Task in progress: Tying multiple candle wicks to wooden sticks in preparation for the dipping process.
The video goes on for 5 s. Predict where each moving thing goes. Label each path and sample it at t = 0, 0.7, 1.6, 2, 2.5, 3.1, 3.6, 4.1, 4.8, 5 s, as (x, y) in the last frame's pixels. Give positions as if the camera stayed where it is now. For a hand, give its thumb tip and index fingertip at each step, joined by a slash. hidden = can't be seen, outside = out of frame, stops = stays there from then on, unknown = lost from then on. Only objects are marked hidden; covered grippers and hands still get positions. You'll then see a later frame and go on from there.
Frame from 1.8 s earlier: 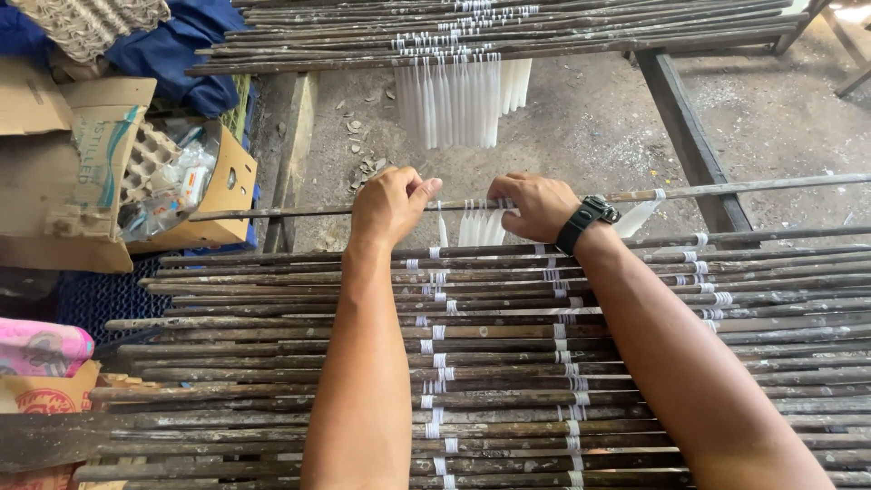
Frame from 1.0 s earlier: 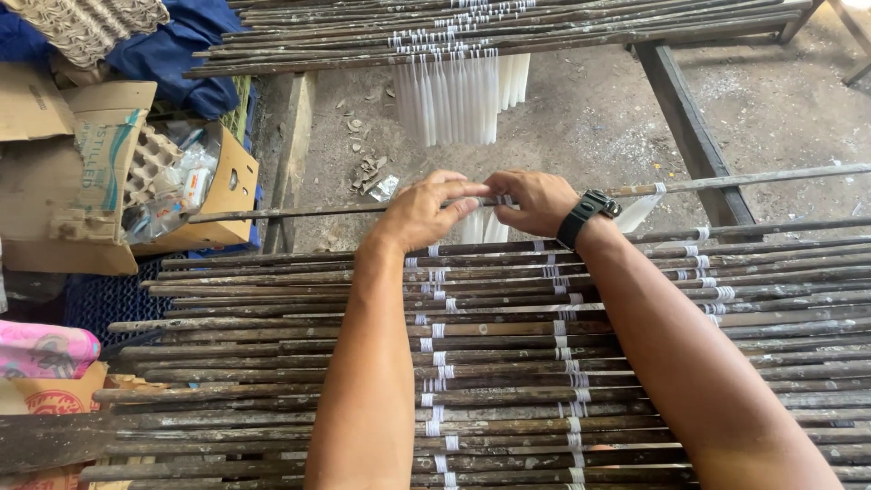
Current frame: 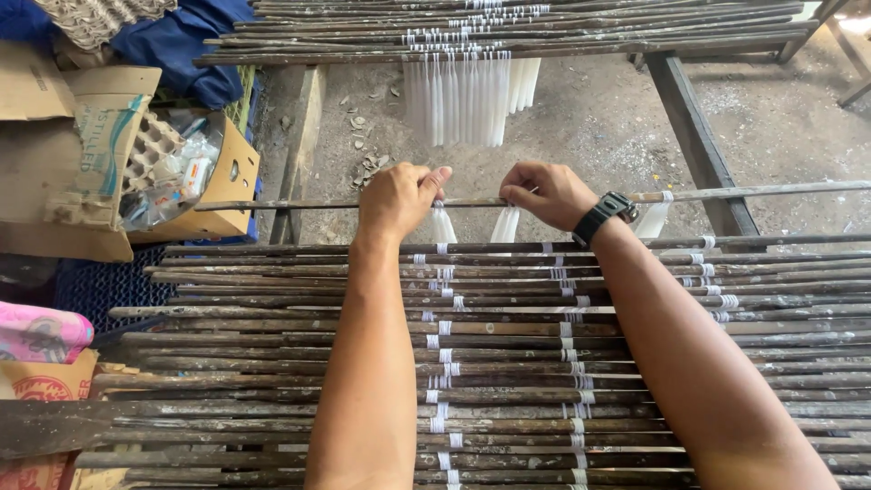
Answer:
wooden stick with hanging white candles: (533, 200) (538, 208) (554, 230) (545, 238) (555, 242) (552, 245) (556, 252) (555, 250) (544, 242) (544, 242)
wooden stick with hanging white candles: hidden hidden hidden hidden hidden (552, 51) (541, 50) (563, 95) (527, 158) (518, 159)
left hand: (447, 171)/(440, 203) (437, 178)/(427, 209) (455, 195)/(439, 211) (466, 204)/(453, 219) (472, 208)/(453, 222) (461, 164)/(449, 150) (508, 105)/(486, 49) (504, 118)/(507, 101) (438, 166)/(424, 179) (441, 166)/(426, 175)
right hand: (507, 193)/(506, 191) (507, 209)/(509, 205) (573, 233)/(568, 224) (568, 231)/(576, 235) (567, 226)/(577, 237) (569, 229)/(579, 242) (583, 213)/(590, 235) (586, 221)/(590, 237) (568, 226)/(576, 236) (564, 226)/(576, 235)

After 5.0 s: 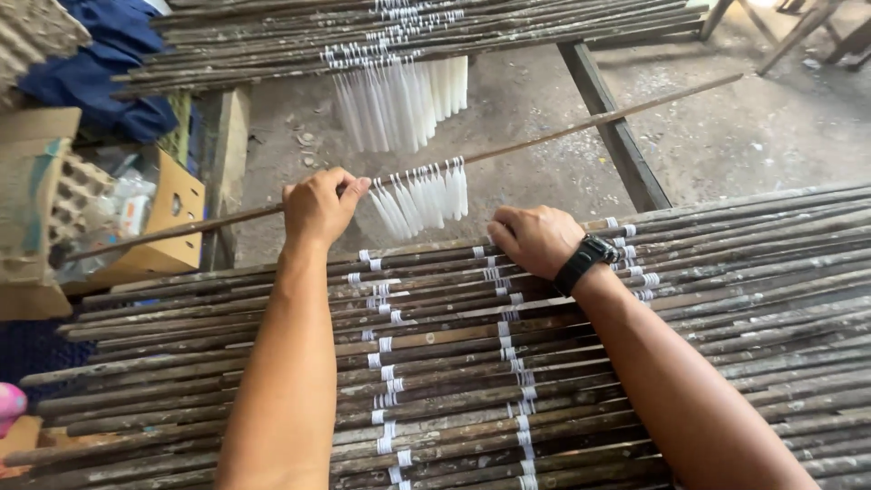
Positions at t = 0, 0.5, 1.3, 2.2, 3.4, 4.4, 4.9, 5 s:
wooden stick with hanging white candles: (438, 166) (406, 179) (413, 181) (444, 202) (429, 208) (446, 204) stops
left hand: (366, 181)/(354, 190) (361, 186)/(355, 196) (362, 189)/(356, 198) (380, 195)/(360, 217) (369, 198)/(354, 222) stops
right hand: (491, 227)/(506, 233) (459, 173)/(456, 149) (447, 173)/(447, 166) (585, 193)/(583, 185) (417, 205)/(410, 199) (430, 203)/(413, 198) (419, 208)/(423, 200) (420, 208)/(424, 201)

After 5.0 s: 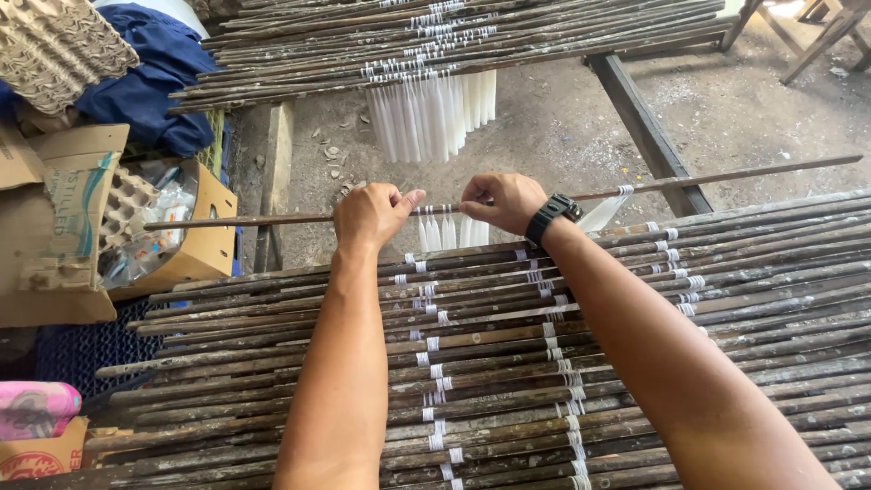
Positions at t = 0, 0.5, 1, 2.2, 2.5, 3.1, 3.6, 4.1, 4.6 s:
wooden stick with hanging white candles: (494, 206) (493, 205) (496, 205) (502, 210) (503, 214) (525, 212) (529, 231) (522, 230) (521, 234)
left hand: (417, 198)/(401, 218) (415, 199)/(402, 215) (446, 210)/(448, 206) (429, 196)/(410, 209) (431, 204)/(416, 216) (439, 218)/(429, 218) (431, 239)/(427, 243) (432, 238)/(414, 245) (449, 267)/(418, 244)
right hand: (463, 208)/(465, 202) (461, 206)/(462, 200) (461, 206)/(458, 200) (491, 213)/(485, 210) (507, 215)/(508, 213) (516, 210)/(515, 208) (516, 216)/(525, 225) (510, 225)/(517, 223) (510, 225)/(515, 223)

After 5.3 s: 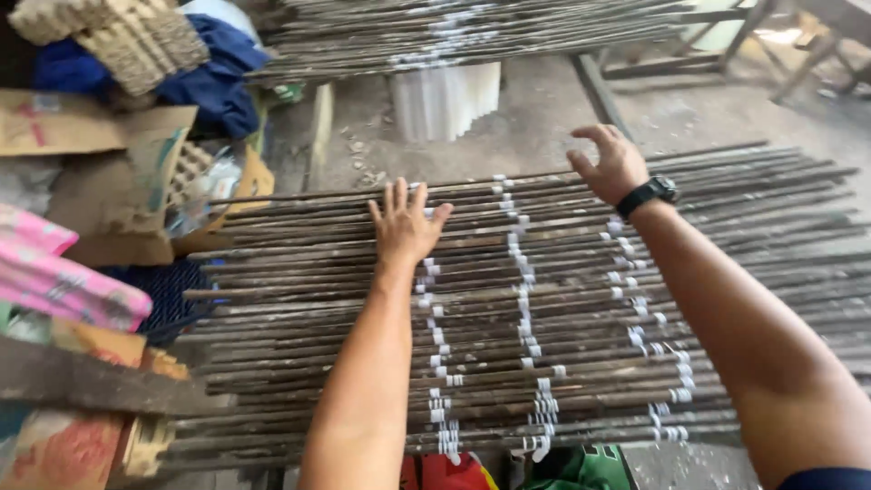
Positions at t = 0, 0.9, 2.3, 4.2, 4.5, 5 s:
large batch of wooden sticks with tied wicks: (521, 293) (515, 295) (510, 297) (524, 289) (516, 246) (511, 248)
small batch of wooden sticks with hanging candles: (470, 48) (470, 48) (470, 48) (470, 48) (470, 48) (457, 60)
left hand: (449, 206)/(424, 186) (423, 238)/(389, 210) (422, 240)/(391, 211) (418, 229)/(395, 203) (417, 232)/(388, 201) unknown
right hand: (572, 153)/(575, 131) (675, 228)/(691, 193) (661, 230)/(680, 198) (653, 206)/(667, 185) (483, 84)/(484, 60) (441, 33)/(455, 17)

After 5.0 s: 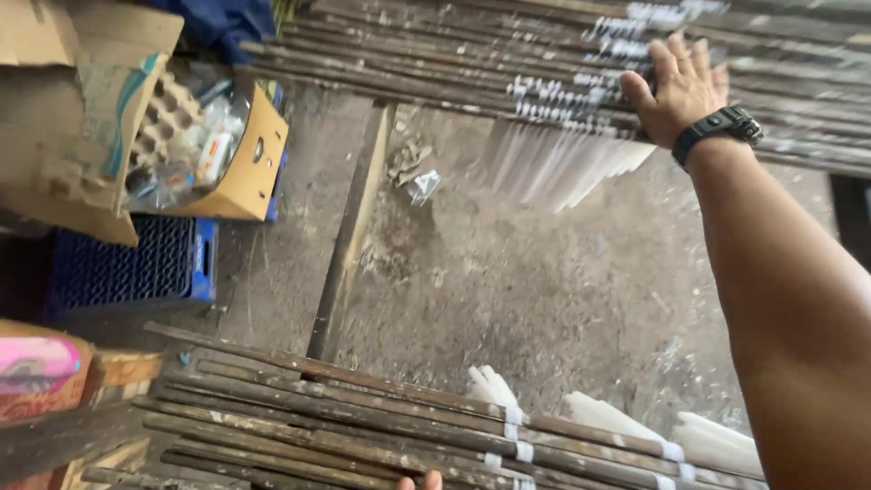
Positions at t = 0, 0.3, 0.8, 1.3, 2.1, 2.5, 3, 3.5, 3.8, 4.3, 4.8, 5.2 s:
wooden stick with hanging white candles: (612, 135) (626, 144) (646, 222) (651, 359) (718, 457) outside outside (729, 434) (674, 415) (658, 398) (695, 418) (689, 404)
small batch of wooden sticks with hanging candles: (619, 95) (626, 109) (626, 156) (620, 237) (637, 223) (646, 215) stops
right hand: (630, 71)/(661, 37) (620, 81)/(650, 82) (627, 165)/(654, 121) (659, 265)/(686, 243) outside/(692, 461) outside/(695, 460) outside/(697, 468) outside/(704, 460) (691, 480)/(696, 432) (657, 350)/(647, 335) (665, 362)/(653, 348) (645, 349)/(648, 335)

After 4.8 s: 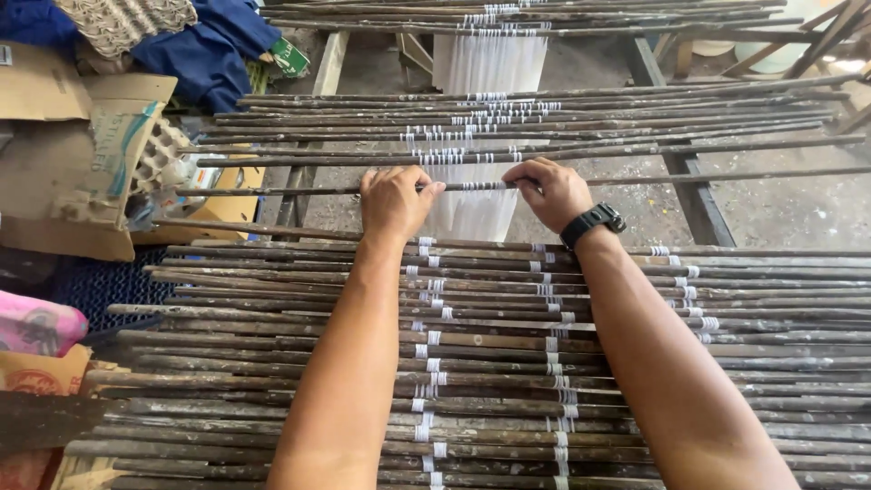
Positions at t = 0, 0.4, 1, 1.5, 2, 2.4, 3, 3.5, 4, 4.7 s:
wooden stick with hanging white candles: (517, 184) (520, 186) (518, 186) (512, 188) (526, 189) (523, 191) (529, 201) (529, 201) (521, 204) (529, 205)
left hand: (439, 186)/(428, 188) (440, 188)/(429, 188) (443, 187)/(428, 190) (443, 187)/(428, 191) (448, 192)/(435, 193) (450, 194)/(436, 196) (459, 193)/(439, 203) stops
right hand: (516, 184)/(508, 177) (510, 190)/(510, 180) (526, 185)/(511, 181) (517, 183)/(512, 180) (577, 189)/(574, 183) (579, 190)/(579, 186) (645, 205)/(642, 199) (523, 202)/(516, 188) (489, 205)/(495, 203) (512, 208)/(514, 204)

